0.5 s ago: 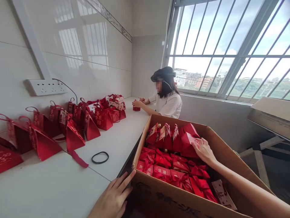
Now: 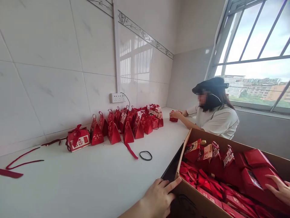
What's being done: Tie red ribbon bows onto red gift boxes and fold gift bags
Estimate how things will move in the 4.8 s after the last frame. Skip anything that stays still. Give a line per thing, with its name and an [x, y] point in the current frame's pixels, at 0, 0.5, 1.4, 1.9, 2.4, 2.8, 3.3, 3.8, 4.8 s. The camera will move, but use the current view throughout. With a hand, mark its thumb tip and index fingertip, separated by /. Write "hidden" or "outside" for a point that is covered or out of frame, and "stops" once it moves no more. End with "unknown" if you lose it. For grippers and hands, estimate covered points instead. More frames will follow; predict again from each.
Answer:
red floral gift bag with gold characters: [264, 177] [270, 170] [207, 175] [214, 194] [232, 163] [287, 167] [264, 179] [259, 168] hidden
left hand: [171, 209]/[173, 200] [165, 193]/[177, 196] unknown

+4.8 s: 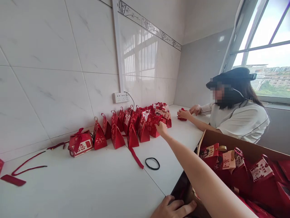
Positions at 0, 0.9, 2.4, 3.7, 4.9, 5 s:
red floral gift bag with gold characters: [155, 125] [94, 162] [94, 184] [93, 184] [92, 186] [91, 188]
left hand: outside/[191, 217] [81, 176]/[61, 164] [98, 184]/[95, 171] [97, 184]/[95, 172] [94, 163]/[93, 166] [94, 164]/[93, 165]
right hand: [156, 125]/[157, 126] [108, 149]/[113, 153] [92, 163]/[97, 161] [96, 160]/[95, 157] [96, 160]/[97, 163] [96, 160]/[97, 162]

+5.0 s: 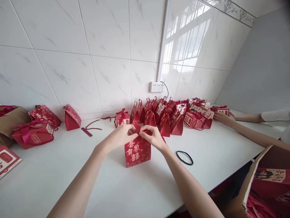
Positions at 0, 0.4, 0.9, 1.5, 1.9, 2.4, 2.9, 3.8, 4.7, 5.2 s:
left hand: [139, 134]/[136, 135] [139, 136]/[138, 136] [140, 135]/[139, 135] [140, 134]/[139, 136] [142, 136]/[140, 136] [140, 136]/[138, 137] [144, 134]/[143, 135] [145, 134]/[141, 134] [144, 136]/[140, 137] [141, 133]/[138, 136]
right hand: [139, 132]/[139, 134] [140, 132]/[141, 135] [142, 133]/[142, 135] [141, 133]/[143, 135] [142, 132]/[142, 135] [141, 133]/[142, 135] [144, 131]/[144, 133] [142, 129]/[144, 132] [142, 132]/[145, 135] [143, 131]/[145, 136]

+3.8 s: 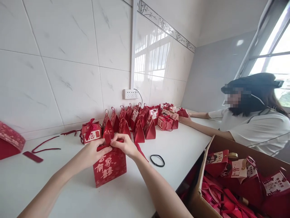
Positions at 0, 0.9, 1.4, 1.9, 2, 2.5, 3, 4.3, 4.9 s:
left hand: [114, 148]/[112, 148] [112, 151]/[110, 152] [109, 147]/[107, 152] [109, 148]/[106, 152] [110, 148]/[107, 152] [110, 150]/[107, 154] [111, 149]/[108, 150] [111, 149]/[109, 153] [110, 147]/[108, 149]

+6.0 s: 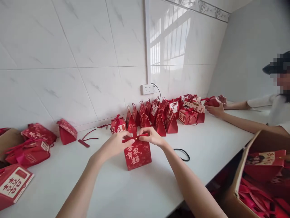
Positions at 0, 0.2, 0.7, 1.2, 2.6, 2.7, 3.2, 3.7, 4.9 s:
red floral gift bag with gold characters: [137, 153] [136, 152] [136, 152] [138, 152] [137, 146] [133, 145] [135, 149] stops
left hand: [133, 138]/[132, 138] [133, 137]/[133, 141] [134, 136]/[132, 139] [135, 137]/[133, 142] [128, 126]/[127, 126] [125, 126]/[125, 126] [132, 136]/[133, 136] stops

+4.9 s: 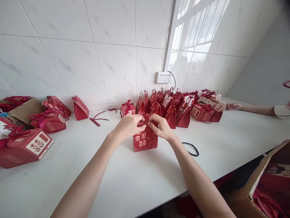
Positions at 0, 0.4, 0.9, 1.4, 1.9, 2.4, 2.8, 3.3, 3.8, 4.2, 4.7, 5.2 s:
red floral gift bag with gold characters: [145, 137] [146, 136] [146, 137] [146, 137] [146, 137] [145, 137] [146, 136] [146, 136] [145, 137] [139, 120] [139, 123] [147, 132]
left hand: [144, 124]/[144, 123] [144, 123]/[144, 125] [144, 123]/[145, 124] [144, 123]/[144, 126] [145, 125]/[144, 124] [147, 125]/[145, 123] [140, 135]/[139, 124] [141, 129]/[140, 125] [142, 131]/[140, 130] [134, 112]/[130, 122] [132, 108]/[125, 98] [140, 114]/[137, 117]
right hand: [149, 123]/[150, 126] [149, 123]/[151, 126] [150, 123]/[151, 125] [150, 123]/[150, 126] [150, 124]/[150, 125] [150, 123]/[149, 118] [164, 116]/[176, 104] [150, 122]/[149, 115] [149, 120]/[149, 123] [141, 132]/[144, 114] [149, 125]/[145, 122] [158, 116]/[146, 122]

